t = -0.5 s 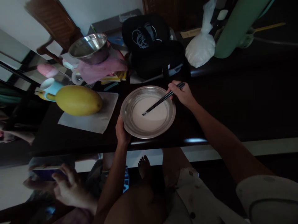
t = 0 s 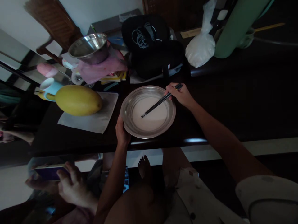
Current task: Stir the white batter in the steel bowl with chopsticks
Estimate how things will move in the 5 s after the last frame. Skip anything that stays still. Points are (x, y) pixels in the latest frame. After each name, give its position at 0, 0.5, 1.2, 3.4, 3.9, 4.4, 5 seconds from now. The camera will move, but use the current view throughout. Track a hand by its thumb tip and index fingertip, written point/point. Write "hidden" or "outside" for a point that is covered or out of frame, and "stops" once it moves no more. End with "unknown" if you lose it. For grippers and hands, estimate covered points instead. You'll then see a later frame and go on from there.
pair of black chopsticks: (162, 100) (165, 99) (169, 101) (167, 102) (165, 103) (164, 100) (169, 101)
right hand: (167, 85)/(167, 94) (170, 83)/(170, 93) (174, 80)/(172, 91) (172, 82)/(169, 92) (171, 84)/(168, 92) (171, 84)/(168, 91) (175, 79)/(170, 89)

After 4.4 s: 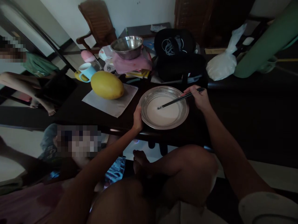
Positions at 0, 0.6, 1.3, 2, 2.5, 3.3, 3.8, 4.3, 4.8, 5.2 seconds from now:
pair of black chopsticks: (180, 99) (184, 100) (187, 95) (179, 100) (183, 96) (182, 99) (186, 98) (187, 101) (184, 101) (187, 99)
right hand: (191, 86)/(185, 92) (195, 83)/(188, 91) (197, 81)/(191, 90) (189, 89)/(183, 95) (192, 85)/(187, 93) (190, 89)/(186, 96) (195, 84)/(188, 93) (196, 84)/(189, 93) (195, 84)/(189, 93) (197, 83)/(190, 92)

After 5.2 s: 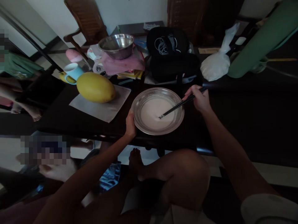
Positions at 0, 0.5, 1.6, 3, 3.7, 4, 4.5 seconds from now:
pair of black chopsticks: (183, 103) (179, 104) (182, 98) (182, 103) (183, 99) (177, 100) (183, 100)

